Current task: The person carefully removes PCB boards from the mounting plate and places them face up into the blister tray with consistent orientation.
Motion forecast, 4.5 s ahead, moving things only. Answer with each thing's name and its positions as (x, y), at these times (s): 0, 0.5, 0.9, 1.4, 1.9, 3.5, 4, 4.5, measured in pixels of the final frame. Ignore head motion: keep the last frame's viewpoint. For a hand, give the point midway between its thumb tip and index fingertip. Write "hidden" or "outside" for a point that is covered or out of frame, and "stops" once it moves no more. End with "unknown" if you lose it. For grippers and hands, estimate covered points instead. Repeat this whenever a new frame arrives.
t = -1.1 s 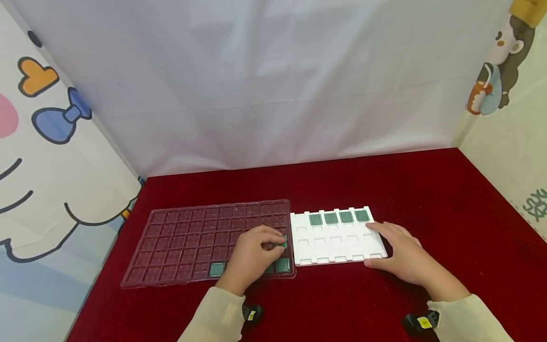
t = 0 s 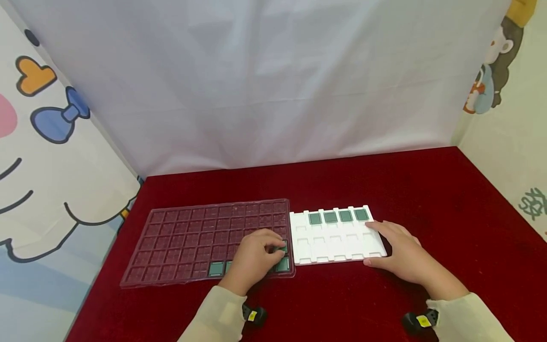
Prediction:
left hand: (281, 244) (281, 244) (280, 244) (279, 243) (280, 240) (309, 221) (315, 217) (315, 217)

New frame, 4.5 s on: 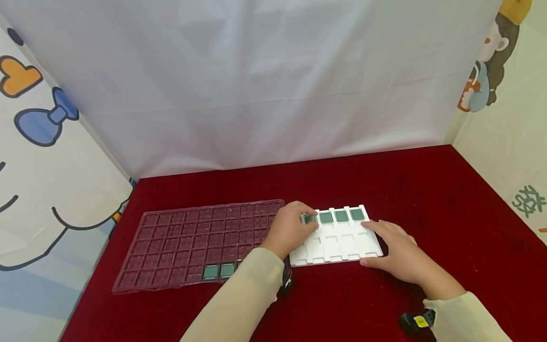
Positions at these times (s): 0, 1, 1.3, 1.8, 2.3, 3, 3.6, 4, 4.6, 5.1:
small green square PCB: (310, 219) (310, 220) (310, 220) (310, 219) (310, 218) (302, 221) (283, 226) (269, 231) (263, 240) (261, 244)
left hand: (311, 217) (309, 218) (308, 218) (308, 217) (310, 216) (300, 221) (283, 227) (269, 231) (262, 239) (260, 242)

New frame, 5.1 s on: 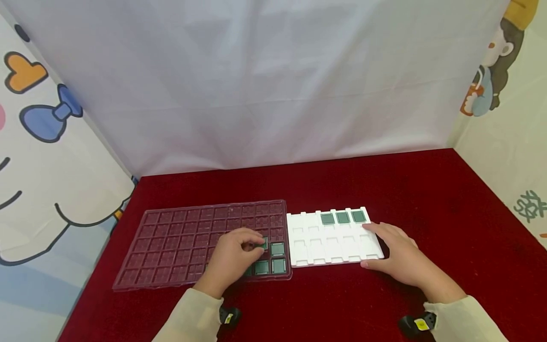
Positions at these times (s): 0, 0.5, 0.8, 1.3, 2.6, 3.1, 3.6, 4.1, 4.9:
left hand: (262, 242) (261, 246) (261, 247) (260, 246) (295, 228) (313, 223) (324, 217) (333, 214) (324, 214)

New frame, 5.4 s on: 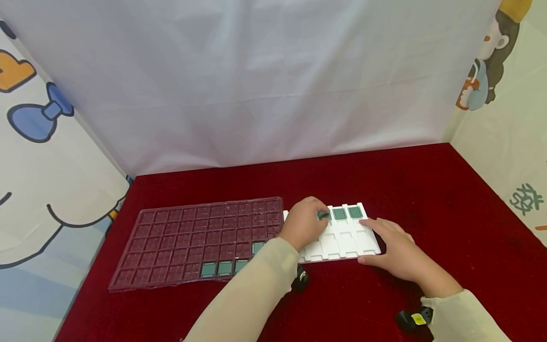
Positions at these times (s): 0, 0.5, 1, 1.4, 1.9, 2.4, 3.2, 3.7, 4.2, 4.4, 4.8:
small green square PCB: (324, 215) (324, 215) (324, 214) (326, 214) (323, 218) (310, 225) (265, 231) (245, 238) (239, 243) (239, 248) (239, 250)
left hand: (321, 213) (321, 214) (321, 213) (323, 212) (320, 215) (307, 223) (266, 231) (246, 238) (242, 243) (241, 245) (241, 247)

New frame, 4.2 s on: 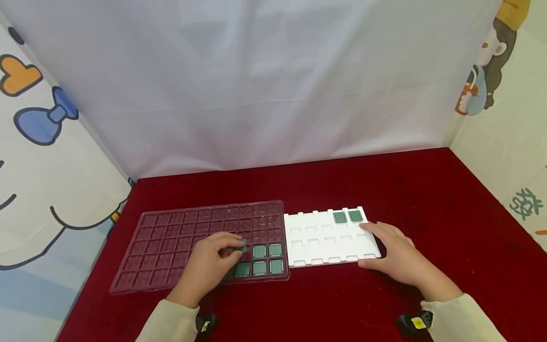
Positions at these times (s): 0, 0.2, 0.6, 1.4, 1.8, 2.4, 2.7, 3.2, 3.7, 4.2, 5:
left hand: (242, 245) (242, 248) (242, 250) (244, 250) (246, 245) (268, 238) (281, 233) (305, 226) (328, 218) (337, 212) (340, 211)

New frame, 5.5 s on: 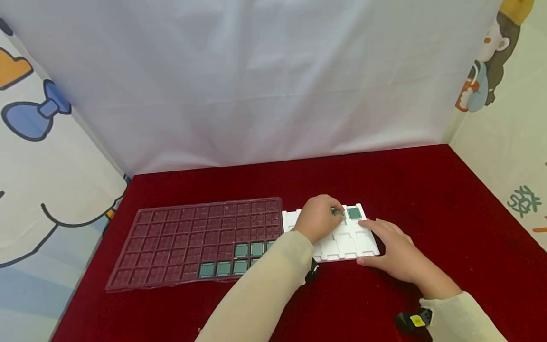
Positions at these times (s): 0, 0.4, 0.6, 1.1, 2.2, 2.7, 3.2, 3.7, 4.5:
small green square PCB: (338, 212) (337, 214) (338, 214) (338, 214) (339, 214) (335, 220) (329, 227) (325, 232) (308, 239)
left hand: (336, 212) (335, 214) (335, 214) (334, 214) (335, 212) (332, 219) (324, 225) (321, 230) (305, 238)

